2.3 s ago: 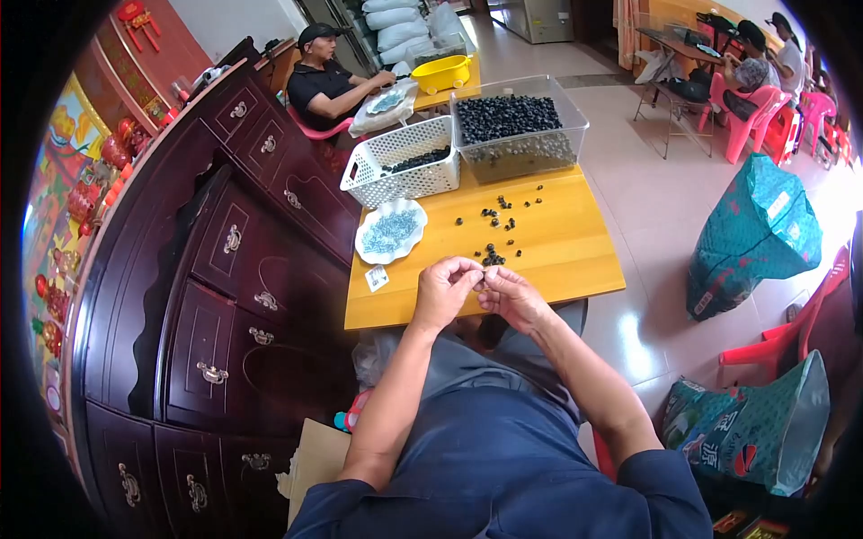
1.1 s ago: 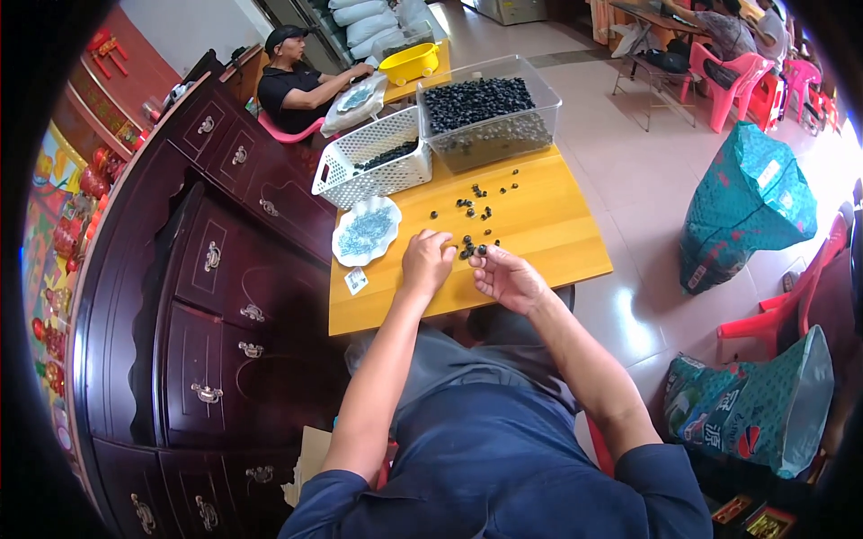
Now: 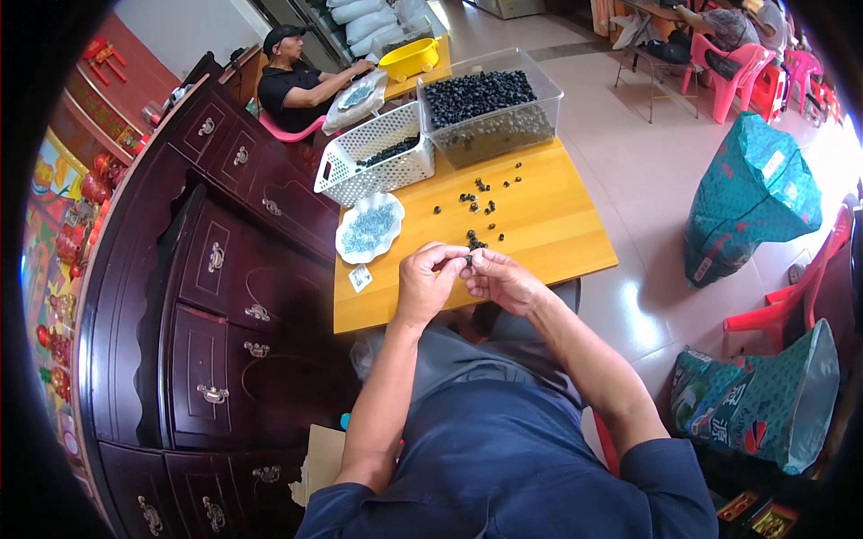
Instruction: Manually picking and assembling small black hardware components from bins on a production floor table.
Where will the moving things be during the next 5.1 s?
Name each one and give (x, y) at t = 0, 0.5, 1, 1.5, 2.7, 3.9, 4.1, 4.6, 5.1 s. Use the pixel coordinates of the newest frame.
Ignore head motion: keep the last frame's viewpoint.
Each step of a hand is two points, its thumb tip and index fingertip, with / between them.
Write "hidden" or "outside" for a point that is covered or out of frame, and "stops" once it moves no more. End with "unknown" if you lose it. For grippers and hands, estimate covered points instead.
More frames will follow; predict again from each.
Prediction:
small black plastic component: (468, 259) (468, 263) (459, 280) (463, 275) (458, 279) (460, 292) (457, 291) (459, 285) (452, 287)
left hand: (461, 262)/(465, 254) (460, 266)/(465, 257) (455, 282)/(457, 275) (456, 274)/(459, 268) (448, 283)/(448, 281) (460, 302)/(464, 285) (460, 300)/(462, 288) (462, 294)/(462, 283) (445, 283)/(450, 282)
right hand: (477, 256)/(467, 263) (476, 257)/(468, 264) (465, 272)/(462, 285) (468, 270)/(465, 277) (463, 274)/(459, 280) (462, 290)/(463, 297) (460, 290)/(461, 297) (463, 282)/(463, 295) (458, 280)/(453, 294)

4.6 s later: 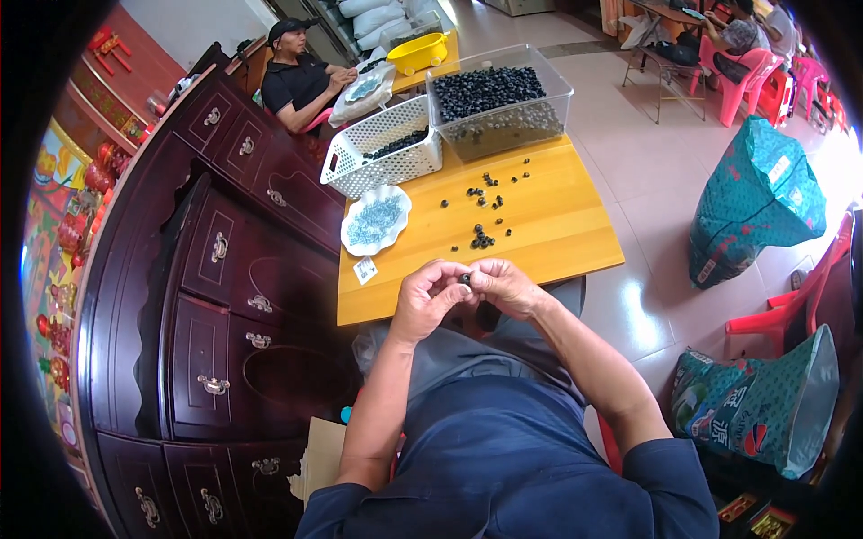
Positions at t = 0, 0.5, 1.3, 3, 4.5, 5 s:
small black plastic component: hidden hidden hidden (500, 232) (471, 255) (470, 262)
left hand: (468, 288)/(469, 277) (451, 277)/(456, 276) (392, 172)/(392, 168) (488, 230)/(497, 223) (462, 255)/(466, 248) (463, 263)/(470, 250)
right hand: (469, 276)/(469, 289) (464, 274)/(458, 288) (464, 268)/(463, 275) (508, 230)/(504, 233) (477, 255)/(469, 249) (476, 256)/(470, 253)

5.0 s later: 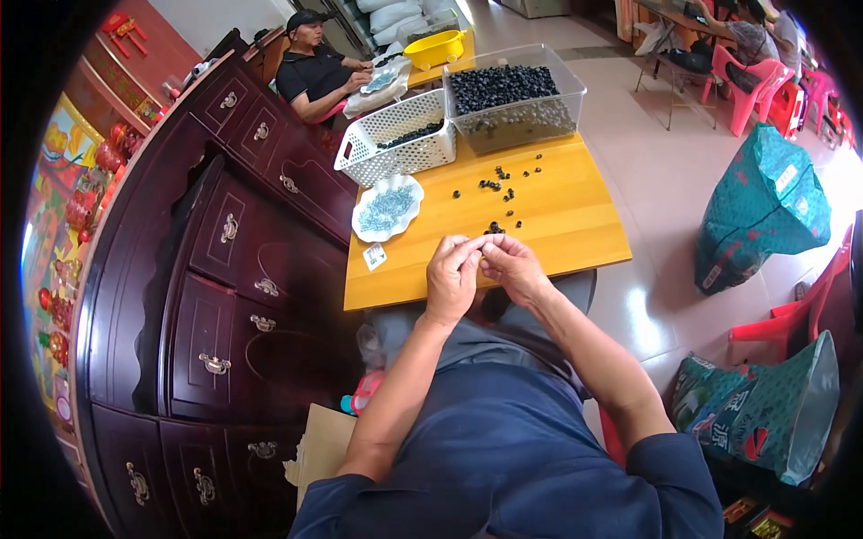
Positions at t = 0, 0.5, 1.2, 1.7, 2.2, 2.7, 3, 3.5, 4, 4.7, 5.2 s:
small black plastic component: (481, 251) (499, 231) (487, 243) (480, 247) (478, 248) (476, 249) (476, 251) (475, 250) (474, 252) (476, 251) (476, 260)
left hand: (474, 250)/(482, 239) (457, 244)/(453, 229) (471, 244)/(469, 242) (474, 249)/(472, 245) (474, 254)/(473, 249) (471, 254)/(472, 247) (470, 255)/(470, 251) (469, 254)/(467, 252) (468, 256)/(467, 254) (472, 261)/(467, 257) (478, 271)/(479, 249)
right hand: (487, 245)/(481, 242) (508, 230)/(500, 222) (493, 242)/(486, 236) (487, 246)/(482, 242) (484, 251)/(483, 247) (484, 250)/(482, 243) (481, 253)/(481, 245) (480, 253)/(479, 243) (481, 254)/(479, 245) (484, 251)/(478, 247) (485, 252)/(483, 250)

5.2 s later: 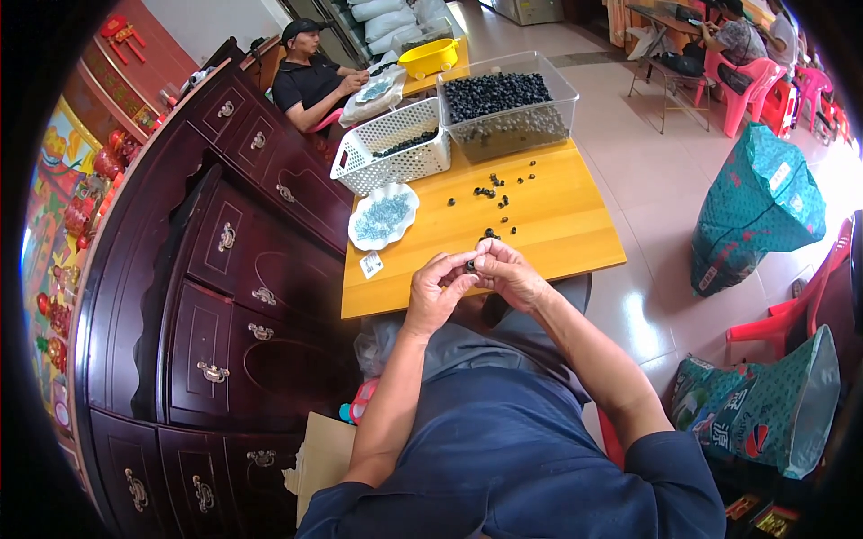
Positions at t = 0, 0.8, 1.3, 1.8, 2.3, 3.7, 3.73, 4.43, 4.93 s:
left hand: (473, 278)/(473, 256) (467, 271)/(459, 270) (472, 281)/(467, 262) (476, 283)/(469, 274) (476, 282)/(468, 278) (491, 206)/(488, 196) (494, 204)/(490, 194) (499, 198)/(498, 194) (512, 196)/(510, 197)
right hand: (479, 259)/(478, 257) (476, 259)/(474, 254) (478, 265)/(478, 261) (473, 269)/(480, 267) (474, 271)/(479, 270) (487, 277)/(493, 275) stops

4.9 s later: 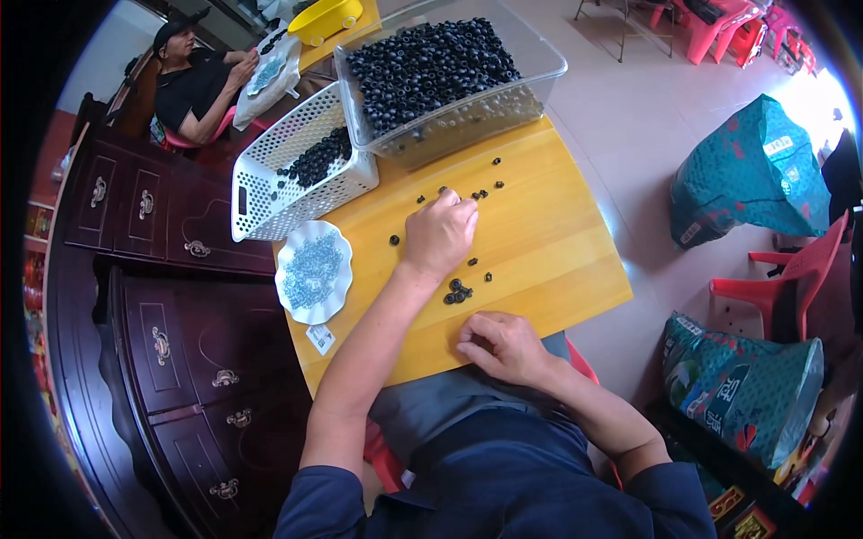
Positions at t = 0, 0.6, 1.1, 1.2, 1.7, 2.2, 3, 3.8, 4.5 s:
small black plastic component: hidden hidden (486, 309) (489, 311) (479, 307) (475, 309) (477, 319) (486, 315) (518, 278)
left hand: (472, 213)/(470, 213) (469, 276)/(467, 274) (484, 310)/(480, 304) (487, 311)/(483, 305) (473, 310)/(473, 305) (460, 309)/(461, 301) (469, 326)/(463, 314) (473, 320)/(476, 310) (485, 285)/(486, 275)
right hand: (464, 345)/(472, 340) (483, 309)/(479, 309) (496, 304)/(487, 309) (499, 306)/(491, 307) (488, 309)/(468, 296) (486, 308)/(479, 297) (485, 313)/(474, 307) (500, 309)/(484, 303) (532, 276)/(523, 266)

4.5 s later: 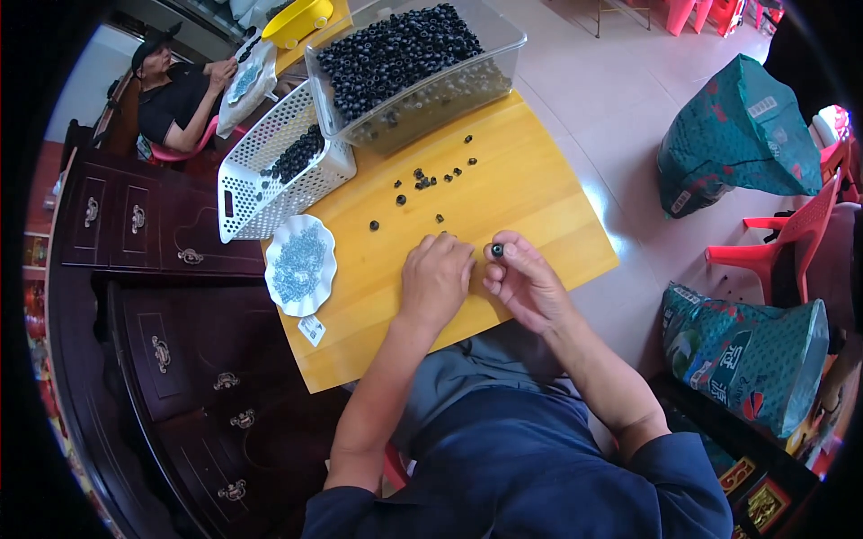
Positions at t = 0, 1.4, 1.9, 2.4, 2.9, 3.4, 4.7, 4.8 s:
small black plastic component: (498, 251) (416, 364) (414, 368) (412, 374) (414, 380) (412, 392) (265, 197) (255, 191)
left hand: (467, 262)/(467, 252) (412, 375)/(406, 368) (406, 382)/(397, 381) (407, 383)/(399, 380) (413, 392)/(403, 383) (424, 407)/(415, 392) (273, 209)/(270, 192) (266, 200)/(264, 185)
right hand: (511, 248)/(501, 239) (429, 354)/(416, 349) (427, 356)/(414, 348) (424, 365)/(410, 355) (420, 372)/(414, 353) (419, 385)/(416, 366) (434, 346)/(436, 345) (435, 345)/(436, 344)

